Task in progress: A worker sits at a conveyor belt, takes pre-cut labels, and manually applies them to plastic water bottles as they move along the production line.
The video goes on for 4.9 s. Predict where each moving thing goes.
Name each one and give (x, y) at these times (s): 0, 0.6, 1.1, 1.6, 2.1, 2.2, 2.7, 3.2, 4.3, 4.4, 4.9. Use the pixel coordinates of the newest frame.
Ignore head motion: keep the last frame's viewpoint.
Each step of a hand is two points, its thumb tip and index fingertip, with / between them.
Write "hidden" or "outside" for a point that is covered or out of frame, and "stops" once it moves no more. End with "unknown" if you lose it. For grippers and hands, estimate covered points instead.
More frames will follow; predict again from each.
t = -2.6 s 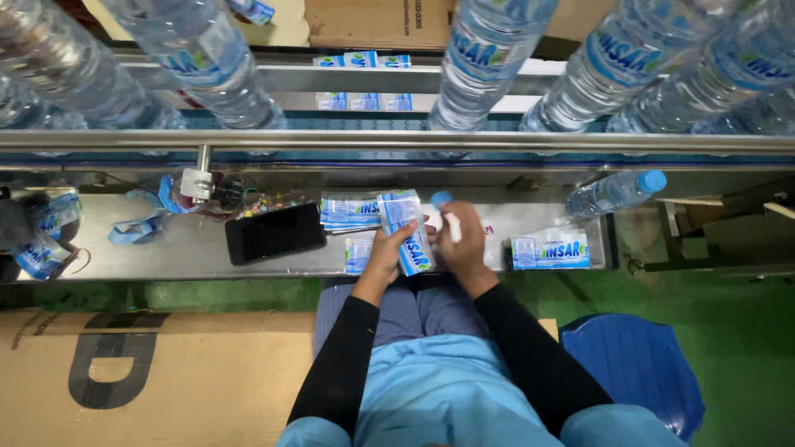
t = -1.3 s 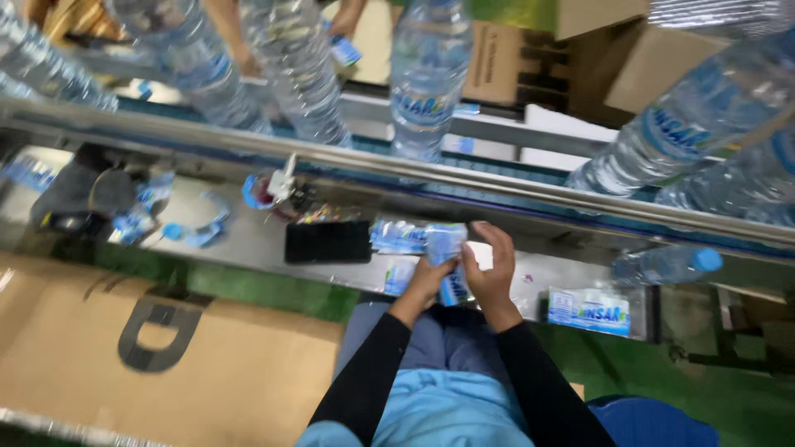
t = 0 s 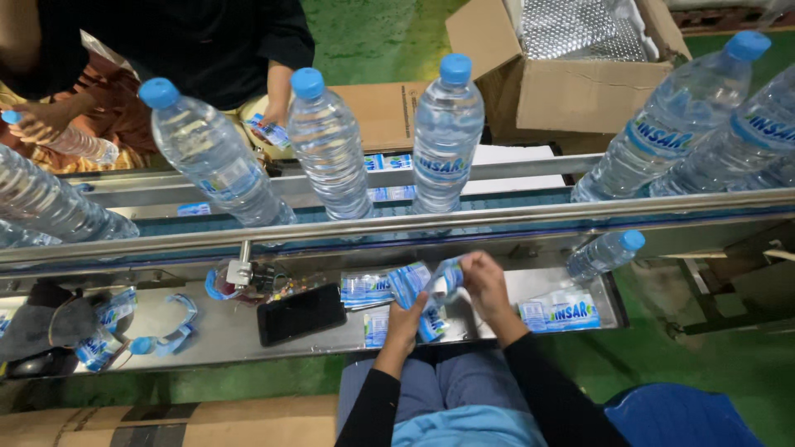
blue INSAR sleeve label: (446, 281) (356, 70) (396, 81) (447, 130) (505, 128) (515, 127) (541, 140) (611, 158) stops
right hand: (464, 264)/(466, 263) (383, 88)/(383, 88) (393, 75)/(393, 40) (439, 124)/(469, 26) (474, 123)/(581, 26) (486, 121)/(587, 30) (519, 141)/(620, 59) (543, 227)/(631, 183) (427, 301)/(427, 279) (428, 300)/(427, 280) (438, 288)/(438, 275)

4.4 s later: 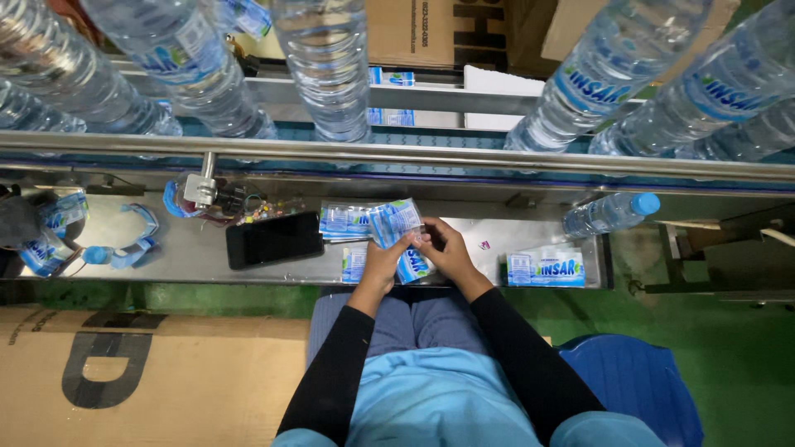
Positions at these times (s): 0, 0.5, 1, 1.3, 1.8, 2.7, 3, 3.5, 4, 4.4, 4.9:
blue INSAR sleeve label: hidden (410, 231) (429, 227) (498, 195) hidden (788, 35) outside stops
blue INSAR sleeve label: hidden hidden hidden hidden hidden hidden hidden hidden (433, 230) outside outside
left hand: (421, 233)/(409, 225) (418, 231)/(404, 226) (403, 233)/(395, 238) (417, 222)/(414, 232) (404, 227)/(415, 227) (400, 231)/(406, 228) (404, 234)/(408, 228) (418, 240)/(407, 227) (397, 232)/(396, 230) (401, 231)/(414, 232) (400, 231)/(411, 227)
right hand: (413, 242)/(415, 220) (425, 230)/(426, 216) (460, 214)/(462, 208) (559, 162)/(541, 179) outside (579, 75)/outside (606, 78)/(757, 13) (396, 258)/(406, 220) (451, 218)/(452, 216) outside/(556, 6) outside

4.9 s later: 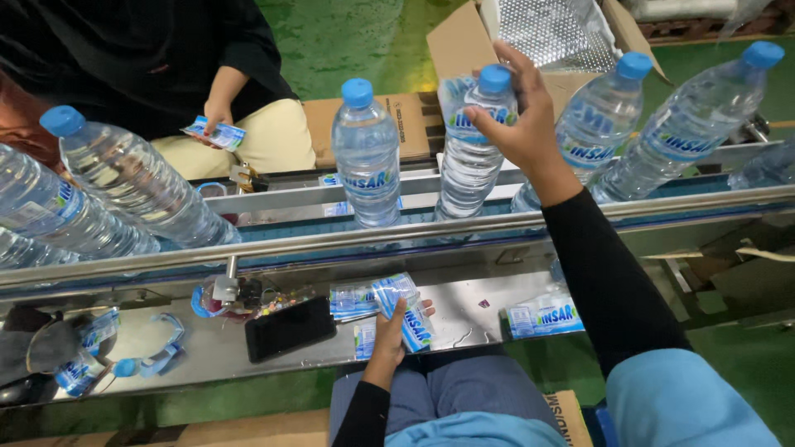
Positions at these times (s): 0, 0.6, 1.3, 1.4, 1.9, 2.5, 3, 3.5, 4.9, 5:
blue INSAR sleeve label: (477, 113) (531, 149) (596, 149) (596, 149) (596, 149) (596, 149) (596, 149) (596, 149) hidden hidden
blue INSAR sleeve label: hidden hidden hidden hidden hidden (409, 294) (441, 277) (498, 176) (521, 161) (542, 159)
right hand: (465, 108)/(497, 46) (509, 141)/(586, 75) (420, 300)/(432, 265) (411, 305)/(416, 272) (417, 300)/(412, 287) (417, 295)/(419, 282) (455, 271)/(457, 269) (525, 180)/(534, 181) (501, 156)/(589, 76) (525, 154)/(596, 99)

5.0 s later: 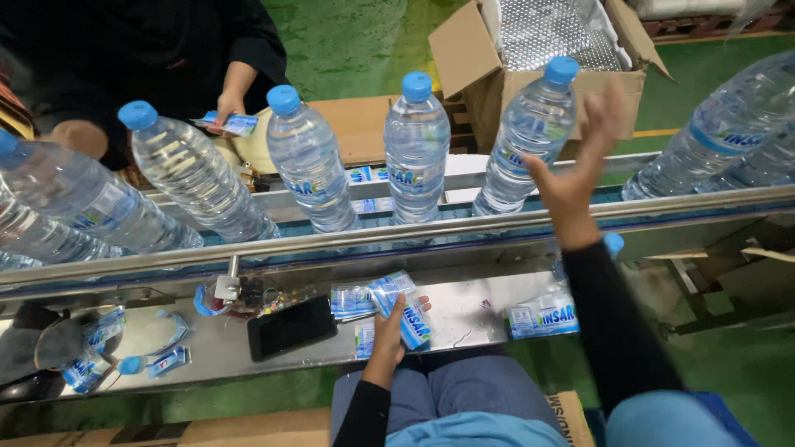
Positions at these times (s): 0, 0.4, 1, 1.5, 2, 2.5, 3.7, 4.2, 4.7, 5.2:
blue INSAR sleeve label: hidden hidden hidden hidden hidden (431, 284) (472, 160) (587, 150) stops
right hand: (523, 152)/(593, 97) (418, 302)/(425, 270) (430, 287)/(426, 282) (429, 288)/(425, 283) (424, 296)/(427, 282) (447, 271)/(448, 269) (470, 159)/(520, 83) (486, 245)/(486, 237) (412, 312)/(414, 295) (428, 285)/(430, 281)

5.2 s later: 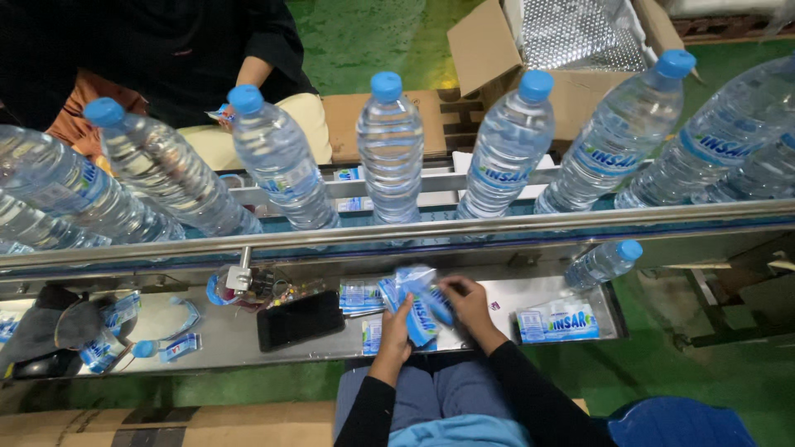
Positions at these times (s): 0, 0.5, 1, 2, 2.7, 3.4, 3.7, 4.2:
blue INSAR sleeve label: (425, 292) (425, 293) (471, 255) (556, 101) (612, 148) stops
blue INSAR sleeve label: hidden hidden hidden hidden hidden (423, 299) (455, 290) (522, 69)
left hand: (415, 289)/(411, 296) (428, 296)/(418, 296) (430, 302)/(429, 298) (426, 303)/(429, 297) (425, 305)/(425, 295) (426, 299)/(419, 298) (423, 303)/(418, 302) (419, 298)/(424, 291)
right hand: (438, 285)/(440, 281) (445, 285)/(443, 279) (485, 232)/(478, 233) (546, 97)/(579, 28) (582, 161)/(713, 112) (434, 302)/(438, 288) (473, 286)/(476, 283) (545, 70)/(551, 73)

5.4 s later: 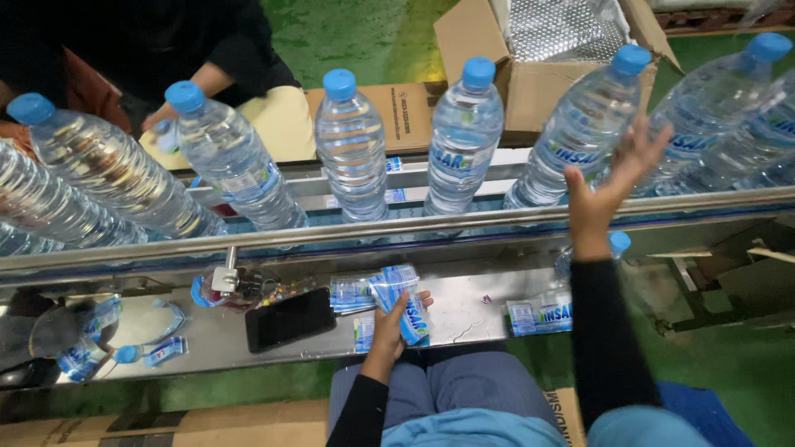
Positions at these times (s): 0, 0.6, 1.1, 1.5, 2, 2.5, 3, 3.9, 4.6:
blue INSAR sleeve label: hidden hidden (451, 272) (519, 82) (520, 57) (562, 123) (587, 140) (648, 146) (648, 146)
right hand: (552, 164)/(669, 132) (420, 308)/(420, 281) (467, 262)/(468, 261) (509, 101)/(517, 106) (517, 59)/(525, 22) (556, 117)/(618, 35) (553, 112)/(688, 70) (409, 317)/(417, 295) (499, 241)/(498, 236)

